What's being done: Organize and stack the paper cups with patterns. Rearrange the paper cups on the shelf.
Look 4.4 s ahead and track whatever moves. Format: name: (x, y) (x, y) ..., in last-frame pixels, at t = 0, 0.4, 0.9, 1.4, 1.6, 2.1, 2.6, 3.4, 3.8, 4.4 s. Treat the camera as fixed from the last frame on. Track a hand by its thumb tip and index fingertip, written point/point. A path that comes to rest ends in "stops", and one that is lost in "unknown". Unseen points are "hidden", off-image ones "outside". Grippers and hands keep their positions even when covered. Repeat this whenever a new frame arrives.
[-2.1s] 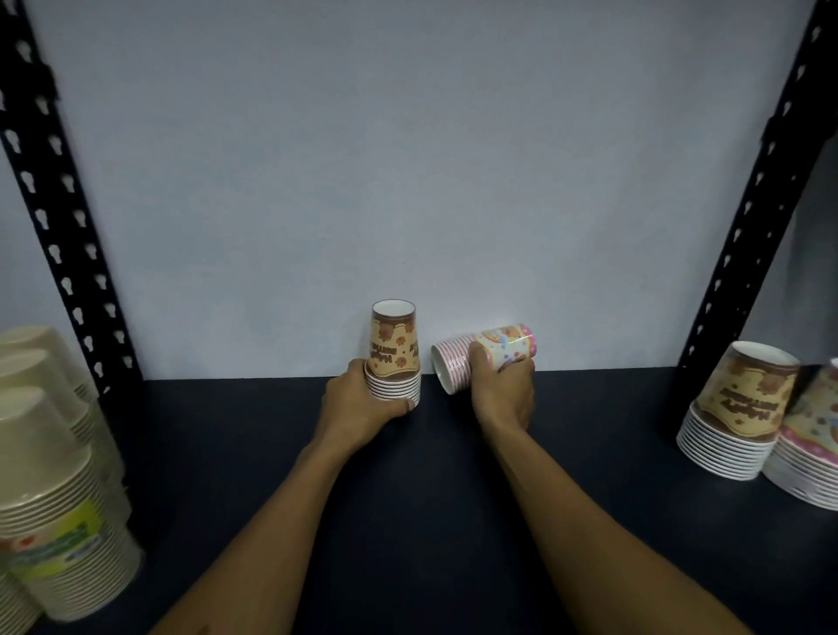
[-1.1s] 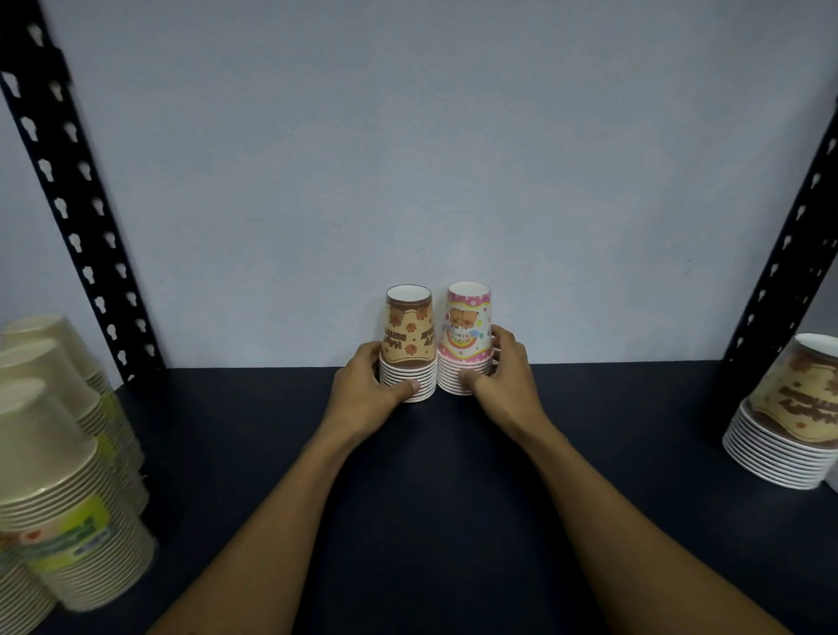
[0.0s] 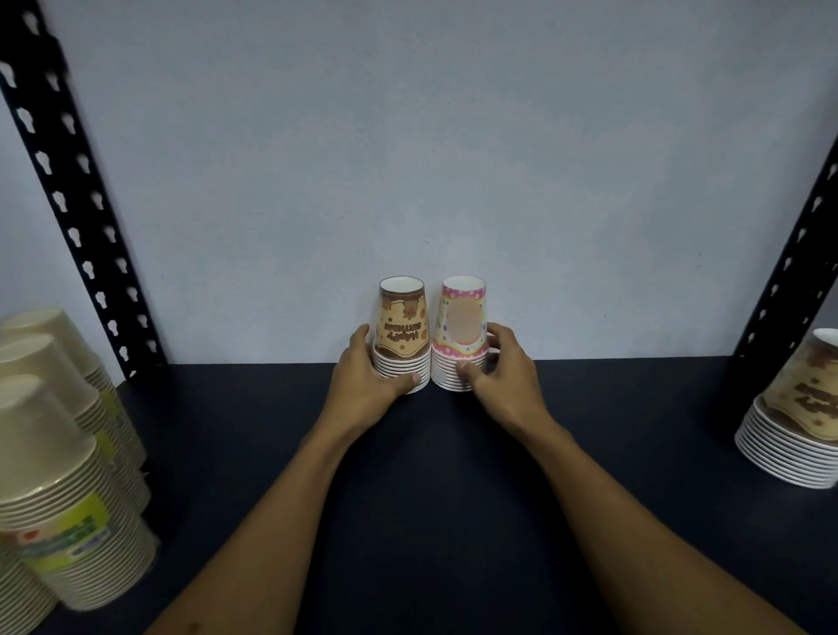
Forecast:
brown patterned cup stack: (402, 334) (403, 334) (414, 351) (557, 416) (650, 436) (826, 464) (837, 459) stops
pink patterned cup stack: (461, 333) (462, 332) (478, 353) (658, 432) (771, 464) outside outside outside stops
left hand: (416, 373)/(377, 324) (411, 377)/(380, 331) (419, 395)/(403, 353) (556, 477)/(535, 404) (648, 502)/(622, 428) (817, 525)/(796, 445) (829, 517)/(799, 438) (758, 537)/(712, 458) (585, 626)/(543, 561) outside
right hand: (461, 361)/(476, 322) (460, 362)/(480, 320) (473, 391)/(498, 342) (652, 492)/(693, 425) (767, 531)/(814, 460) outside outside outside (696, 630)/(717, 634) outside/(272, 607)

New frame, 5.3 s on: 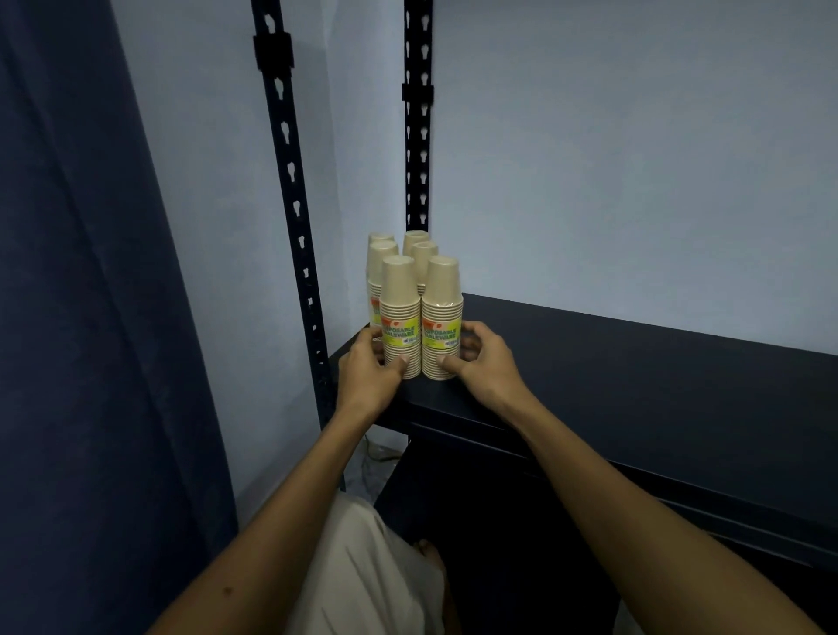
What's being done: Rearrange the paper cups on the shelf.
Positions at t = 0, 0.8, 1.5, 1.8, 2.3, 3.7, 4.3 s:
beige cup stack with label: (401, 318) (574, 307) (594, 298) (595, 296) (594, 296) (593, 272) (593, 272)
beige cup stack with label: (441, 318) (617, 312) (634, 305) (633, 303) (632, 304) (642, 261) (642, 261)
beige cup stack with label: (424, 264) (424, 264) (424, 264) (424, 264) (424, 264) (424, 264) (419, 290)
left hand: (409, 355)/(387, 327) (572, 345)/(553, 317) (586, 337)/(575, 315) (587, 337)/(573, 315) (587, 336)/(572, 315) (478, 320)/(469, 305) (403, 323)/(367, 300)
right hand: (437, 361)/(450, 327) (603, 355)/(616, 330) (618, 345)/(631, 322) (621, 340)/(633, 316) (621, 340)/(632, 316) (524, 327)/(544, 303) (415, 333)/(427, 304)

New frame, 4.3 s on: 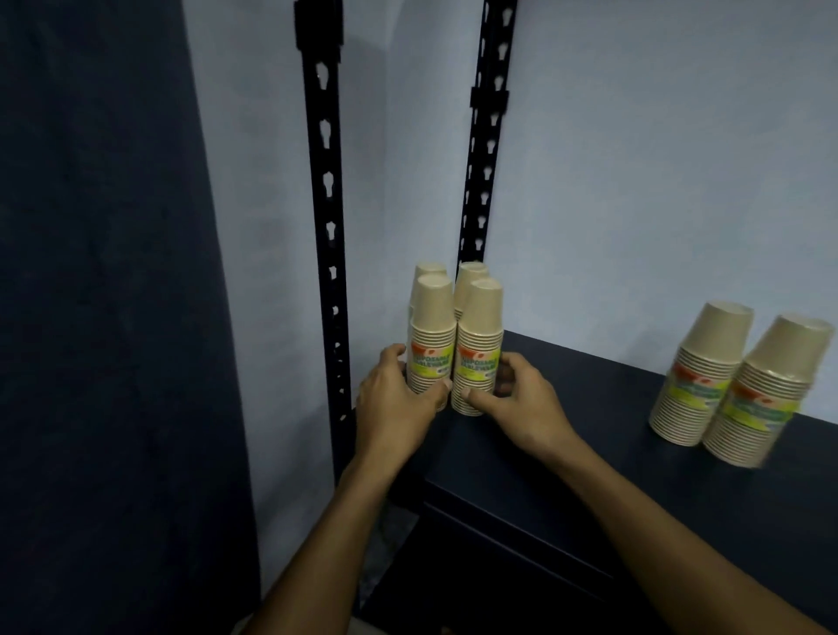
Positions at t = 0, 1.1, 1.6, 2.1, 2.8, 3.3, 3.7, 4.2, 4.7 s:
beige cup stack with label: (431, 343) (647, 395) (711, 403) stops
beige cup stack with label: (478, 347) (715, 416) (786, 428) stops
left hand: (450, 379)/(408, 343) (647, 441)/(627, 398) (710, 450)/(687, 401) (703, 460)/(683, 406) (706, 457)/(677, 409) (698, 462)/(673, 411) (683, 467)/(642, 408) (578, 474)/(541, 437) (452, 402)/(425, 386)
right hand: (464, 393)/(481, 355) (689, 468)/(705, 430) (756, 480)/(779, 444) (755, 476)/(783, 443) (756, 472)/(781, 439) (752, 481)/(777, 442) (768, 509)/(819, 471) (632, 521)/(642, 496) (490, 420)/(508, 407)

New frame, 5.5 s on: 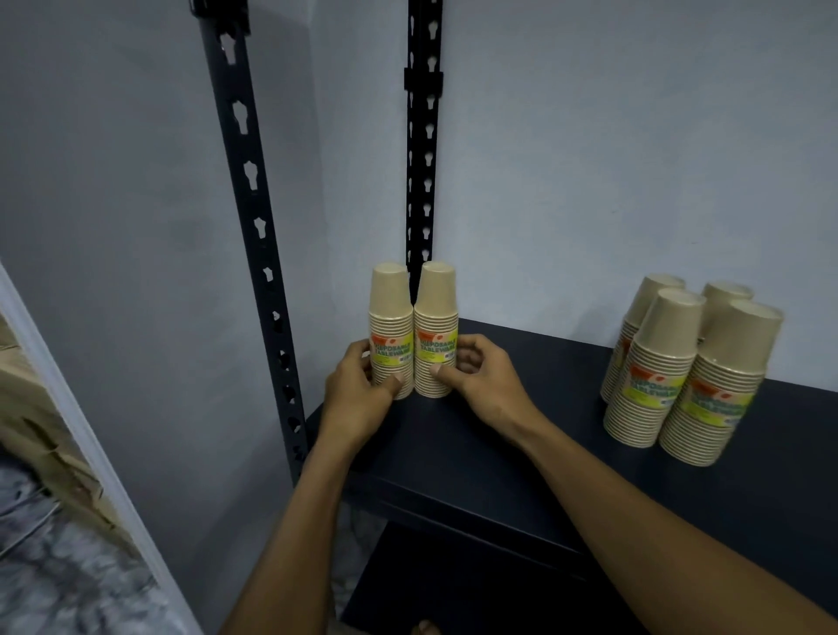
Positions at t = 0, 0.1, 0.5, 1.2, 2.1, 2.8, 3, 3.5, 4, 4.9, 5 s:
beige cup stack with label: (392, 331) (401, 338) (491, 371) (665, 412) (668, 405) (664, 404) stops
beige cup stack with label: (436, 330) (448, 340) (547, 389) (751, 434) (749, 425) (743, 423) stops
left hand: (403, 375)/(381, 339) (413, 387)/(393, 345) (495, 430)/(482, 380) (669, 483)/(641, 417) (674, 470)/(645, 410) (669, 467)/(642, 407) (668, 467)/(638, 410) (650, 472)/(611, 443) outside outside outside
right hand: (433, 370)/(444, 342) (443, 379)/(455, 348) (542, 443)/(546, 397) (732, 494)/(753, 444) (731, 480)/(750, 433) (724, 488)/(747, 433) (724, 487)/(747, 433) (769, 511)/(790, 454) outside outside outside

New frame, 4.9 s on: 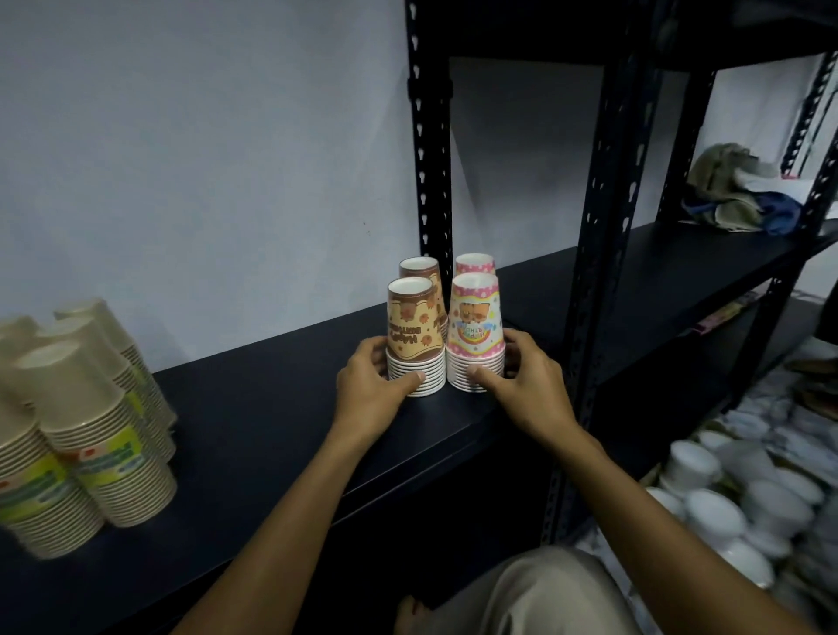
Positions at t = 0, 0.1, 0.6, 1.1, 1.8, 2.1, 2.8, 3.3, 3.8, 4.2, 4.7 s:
brown patterned cup stack: (415, 336) (406, 338) (320, 349) (225, 351) (205, 355) stops
pink patterned cup stack: (475, 333) (467, 333) (381, 338) (291, 336) (268, 340) (268, 340) (271, 332) stops
brown patterned cup stack: (422, 281) (422, 281) (422, 281) (422, 281) (422, 281) (422, 281) (422, 281) (422, 281) (422, 281) (421, 305) (397, 323)
pink patterned cup stack: (475, 272) (475, 272) (475, 272) (475, 272) (475, 272) (475, 272) (475, 272) (475, 272) (475, 272) (473, 301) (448, 314)
left hand: (423, 376)/(393, 339) (416, 377)/(386, 341) (334, 384)/(300, 358) (245, 387)/(209, 373) (229, 392)/(185, 379) (233, 390)/(183, 379) (240, 417)/(171, 394) (370, 421)/(352, 402) (426, 363)/(406, 342) (435, 343)/(411, 304) (413, 358)/(383, 330)
right hand: (470, 371)/(495, 330) (462, 370)/(485, 328) (385, 373)/(401, 328) (307, 371)/(308, 332) (288, 368)/(288, 333) (279, 371)/(293, 336) (293, 375)/(322, 335) (377, 411)/(388, 395) (476, 363)/(503, 331) (461, 341)/(489, 305) (446, 348)/(466, 309)

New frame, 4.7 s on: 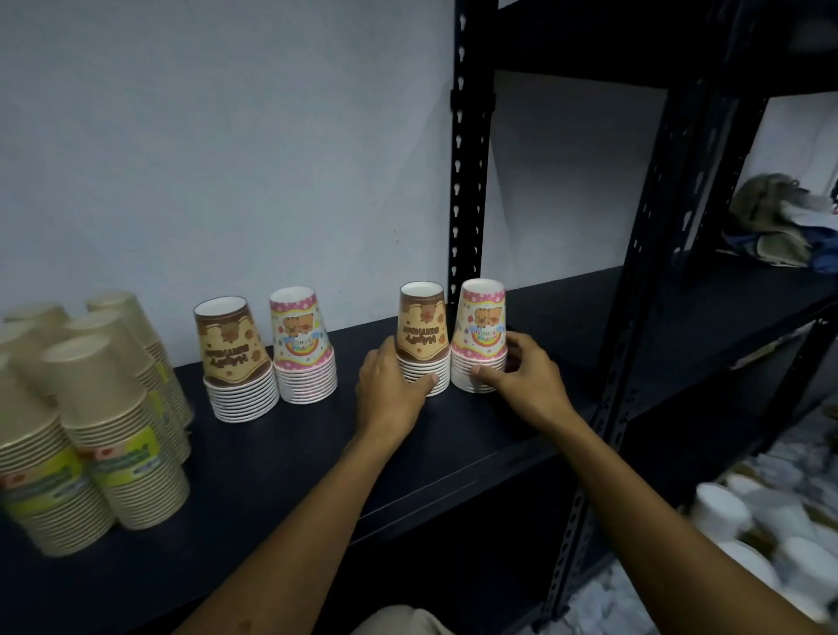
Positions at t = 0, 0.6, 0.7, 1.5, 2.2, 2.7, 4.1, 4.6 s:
brown patterned cup stack: (423, 338) (280, 389) (264, 392) (247, 387) (237, 394) stops
pink patterned cup stack: (479, 335) (350, 374) (336, 377) (317, 377) (318, 379) (305, 389) (316, 380) (305, 379)
left hand: (436, 377)/(407, 344) (314, 426)/(248, 405) (302, 427)/(227, 409) (271, 433)/(205, 393) (91, 565)/(95, 557) outside (7, 494)/(4, 501) (9, 492)/(6, 499)
right hand: (472, 368)/(495, 329) (353, 417)/(367, 371) (339, 421)/(353, 372) (325, 425)/(338, 367) (342, 419)/(362, 380) (256, 359)/(238, 321) (312, 350)/(310, 318) (297, 352)/(298, 321)

